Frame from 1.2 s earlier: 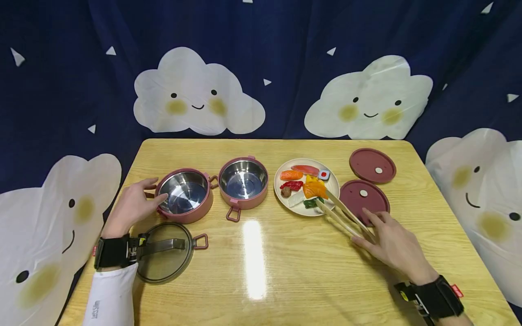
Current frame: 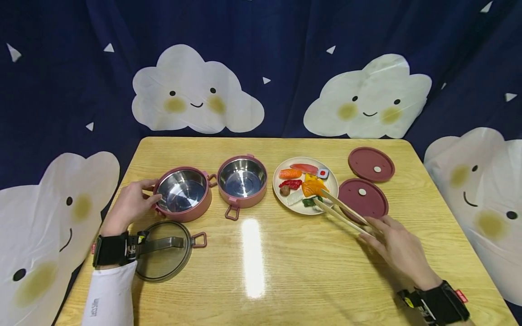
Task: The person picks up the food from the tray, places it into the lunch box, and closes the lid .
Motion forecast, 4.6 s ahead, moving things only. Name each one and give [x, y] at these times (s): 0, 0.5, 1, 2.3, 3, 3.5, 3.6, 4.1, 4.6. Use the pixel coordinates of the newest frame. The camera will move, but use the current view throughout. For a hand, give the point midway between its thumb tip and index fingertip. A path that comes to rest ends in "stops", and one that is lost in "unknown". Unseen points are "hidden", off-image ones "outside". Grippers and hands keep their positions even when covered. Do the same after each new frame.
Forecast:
wooden tongs: [352, 221] [361, 213] [364, 192] [333, 166] [330, 166] [330, 165] [330, 165] [331, 164] [331, 153]
orange salmon sushi: [290, 174] [290, 174] [290, 174] [290, 174] [290, 174] [291, 173] [291, 173] [290, 172] [284, 159]
right hand: [365, 227] [373, 219] [369, 196] [338, 168] [332, 169] [331, 169] [332, 168] [332, 168] [333, 157]

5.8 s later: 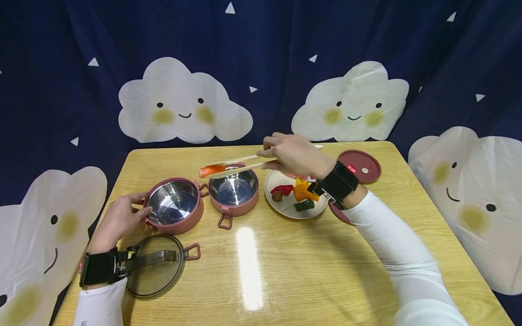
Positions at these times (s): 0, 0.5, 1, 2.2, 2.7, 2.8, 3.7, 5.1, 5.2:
wooden tongs: [257, 160] [229, 170] [211, 173] [198, 184] [195, 185] [195, 186] [217, 174] [318, 163] [320, 162]
orange salmon sushi: [213, 170] [186, 180] [174, 188] [174, 198] stops
right hand: [261, 163] [236, 171] [221, 175] [208, 182] [204, 187] [204, 188] [228, 175] [319, 168] [321, 168]

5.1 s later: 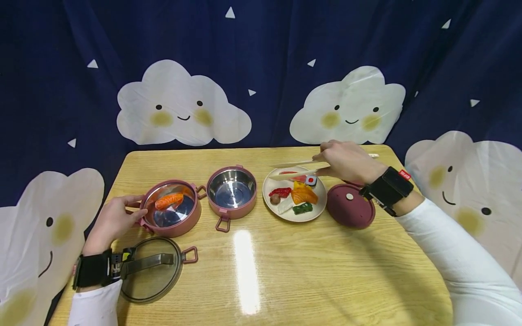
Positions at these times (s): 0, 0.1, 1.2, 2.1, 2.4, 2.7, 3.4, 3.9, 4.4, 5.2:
wooden tongs: [316, 166] [318, 165] [328, 168] [329, 165] [326, 162] [319, 156] [290, 153] [258, 159] [231, 170] [206, 186]
red tuna sushi: [292, 175] [292, 175] [291, 173] [289, 168] [285, 165] [278, 161] [246, 161] [216, 170] [192, 181] [172, 202]
right hand: [318, 170] [320, 170] [334, 175] [332, 169] [331, 165] [324, 160] [294, 157] [265, 163] [241, 171] [219, 187]

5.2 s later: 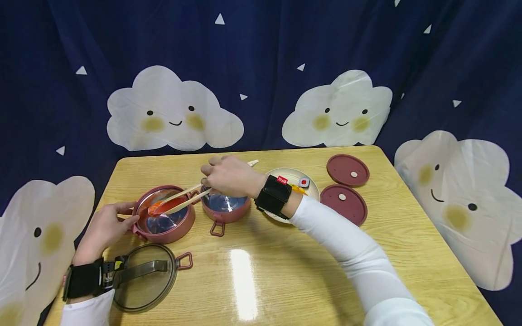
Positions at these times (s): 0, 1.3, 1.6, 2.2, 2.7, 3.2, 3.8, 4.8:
wooden tongs: [199, 190] [186, 201] [186, 200] [196, 193] [217, 181] [251, 170] [291, 170] [319, 182]
right hand: [212, 191] [199, 199] [198, 201] [208, 195] [228, 181] [256, 173] [294, 174] [320, 187]

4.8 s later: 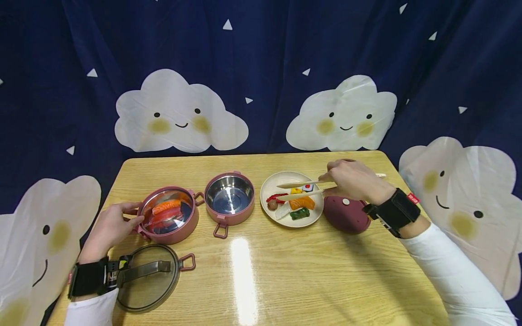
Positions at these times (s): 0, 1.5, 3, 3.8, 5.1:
wooden tongs: [323, 186] [320, 182] [309, 178] [314, 170] [284, 166]
red chili pepper pieces: [277, 197] [276, 191] [276, 190] [276, 185] [237, 178]
right hand: [324, 190] [319, 187] [313, 182] [317, 177] [289, 169]

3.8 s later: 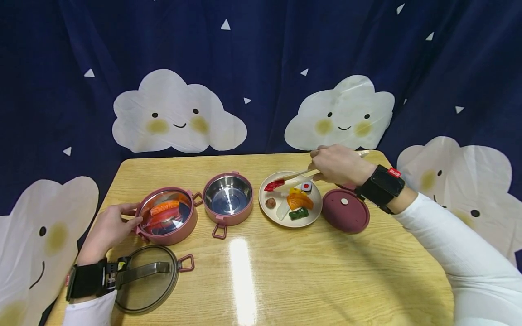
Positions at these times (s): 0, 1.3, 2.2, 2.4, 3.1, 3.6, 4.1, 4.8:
wooden tongs: [312, 170] [282, 166] [237, 175] [228, 179] [205, 193] [197, 199] stops
red chili pepper pieces: [275, 185] [236, 178] [193, 190] [184, 196] [167, 217] [164, 222] [164, 226] [164, 227]
right hand: [316, 177] [287, 169] [246, 177] [237, 183] [215, 196] [209, 200] stops

